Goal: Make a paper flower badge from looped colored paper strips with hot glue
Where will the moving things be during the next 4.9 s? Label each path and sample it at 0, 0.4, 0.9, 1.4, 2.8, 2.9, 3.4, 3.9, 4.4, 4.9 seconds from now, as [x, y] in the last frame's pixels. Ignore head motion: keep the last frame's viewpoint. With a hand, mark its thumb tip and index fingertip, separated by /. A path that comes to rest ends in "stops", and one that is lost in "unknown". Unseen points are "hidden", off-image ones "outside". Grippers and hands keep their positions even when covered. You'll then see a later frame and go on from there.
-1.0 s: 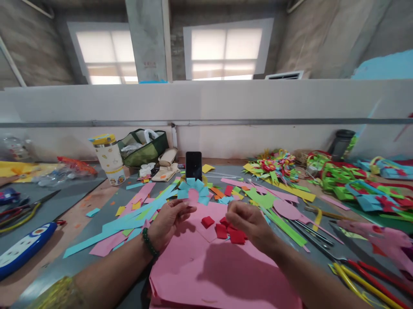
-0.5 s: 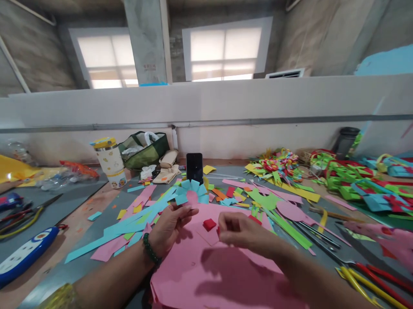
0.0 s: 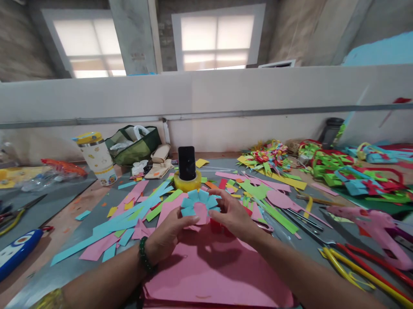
blue looped paper flower on pink disc: [201, 208] [193, 207] [168, 184] [188, 201] [195, 238] [197, 242] [196, 221] [200, 229] [210, 243] [205, 256]
left hand: [203, 216]/[205, 210] [197, 210]/[191, 211] [171, 190]/[162, 191] [191, 208]/[185, 205] [187, 242]/[204, 215] [192, 241]/[205, 214] [191, 227]/[195, 199] [194, 231]/[197, 200] [198, 246]/[207, 214] [194, 256]/[206, 255]
right hand: [208, 213]/[205, 193] [232, 185]/[229, 184] [229, 202]/[233, 220] [208, 227]/[197, 208] outside/[247, 308] [257, 298]/[246, 265] [218, 298]/outside unknown

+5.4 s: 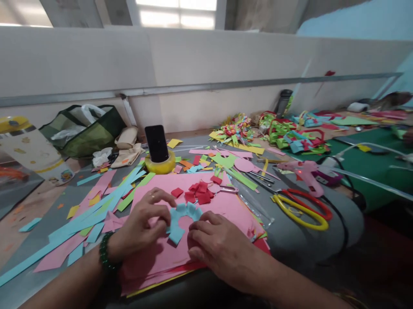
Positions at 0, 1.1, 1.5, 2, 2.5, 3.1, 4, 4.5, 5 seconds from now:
blue looped paper flower on pink disc: [185, 221] [193, 219] [192, 219] [191, 219] [191, 219] [192, 221] [207, 238] stops
blue and yellow notched paper ribbon: hidden hidden hidden hidden hidden hidden hidden [208, 215] [163, 196]
left hand: [165, 216]/[170, 227] [188, 256]/[180, 247] [188, 254]/[179, 248] [189, 254]/[182, 246] [189, 255]/[182, 247] [189, 251]/[190, 240] [213, 188]/[220, 170] [202, 211]/[191, 228] [171, 187]/[159, 201]
right hand: [188, 250]/[191, 249] [252, 186]/[256, 185] [248, 185]/[252, 185] [244, 180]/[250, 183] [251, 169]/[251, 167] [249, 165]/[249, 167] [244, 178]/[242, 182] [255, 190]/[235, 171] [254, 203]/[253, 208]

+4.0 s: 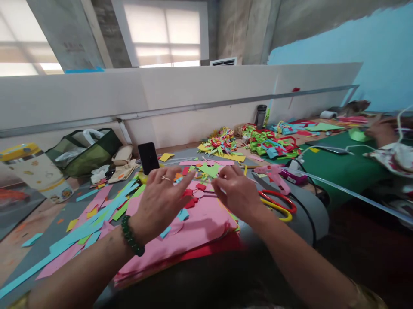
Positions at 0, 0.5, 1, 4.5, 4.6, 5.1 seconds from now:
blue looped paper flower on pink disc: [176, 220] [176, 220] [176, 220] [169, 214] stops
blue and yellow notched paper ribbon: hidden [184, 211] [150, 201] stops
left hand: [187, 189]/[192, 174] [180, 208]/[172, 223] [157, 193]/[147, 206] [183, 222]/[187, 207] [180, 222]/[187, 207] [179, 230]/[185, 215]
right hand: [215, 181]/[216, 185] [230, 191]/[214, 177] [229, 202]/[230, 207] [261, 252]/[275, 266] [230, 230]/[226, 230] [206, 253]/[206, 260]

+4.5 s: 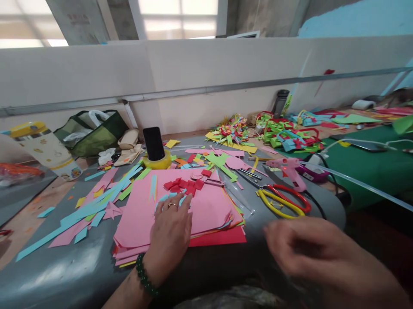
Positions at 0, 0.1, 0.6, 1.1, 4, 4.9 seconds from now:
left hand: [186, 211]/[191, 196] [183, 210]/[191, 196] [181, 217]/[189, 204] [260, 243]/[259, 227] unknown
right hand: [273, 256]/[286, 271] [237, 226]/[232, 225] [208, 244]/[208, 251] [245, 233]/[229, 224] unknown

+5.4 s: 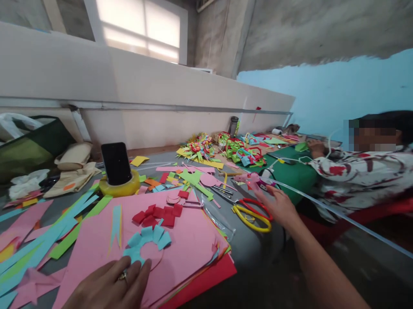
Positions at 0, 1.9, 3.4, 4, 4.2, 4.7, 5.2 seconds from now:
blue looped paper flower on pink disc: [148, 249] [163, 248] [161, 246] [159, 247] [157, 251] [154, 254] [157, 249]
pink hot glue gun: [253, 184] hidden [186, 265] [218, 232] [261, 183] [257, 183] [252, 183]
left hand: [146, 303]/[150, 270] [153, 299]/[143, 294] [151, 298]/[143, 294] [150, 300]/[144, 297] [151, 302]/[147, 300] [146, 286]/[150, 291] [143, 275]/[145, 290]

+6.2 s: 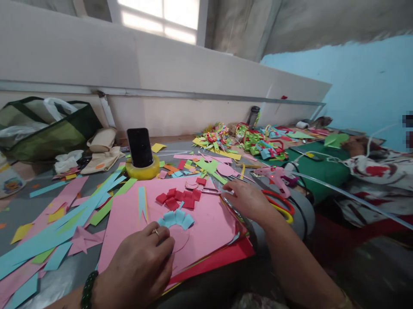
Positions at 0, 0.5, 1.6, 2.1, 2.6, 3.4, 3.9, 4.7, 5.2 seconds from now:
blue and yellow notched paper ribbon: [142, 203] [142, 203] [147, 190] [194, 224] [201, 243] [198, 243] [202, 243] [189, 237] [188, 238]
left hand: [169, 252]/[171, 258] [174, 259]/[174, 264] [145, 181]/[140, 195] [160, 232]/[167, 235] [168, 251]/[182, 234] [168, 250]/[183, 238] [167, 253]/[182, 239] [167, 254]/[182, 241] [168, 256]/[176, 245]
right hand: [226, 191]/[224, 191] [221, 173]/[220, 181] [190, 193]/[187, 181] [203, 218]/[195, 205] [203, 235]/[193, 218] [204, 237]/[194, 219] [204, 230]/[200, 217] [200, 238]/[187, 241] [197, 236]/[187, 240]

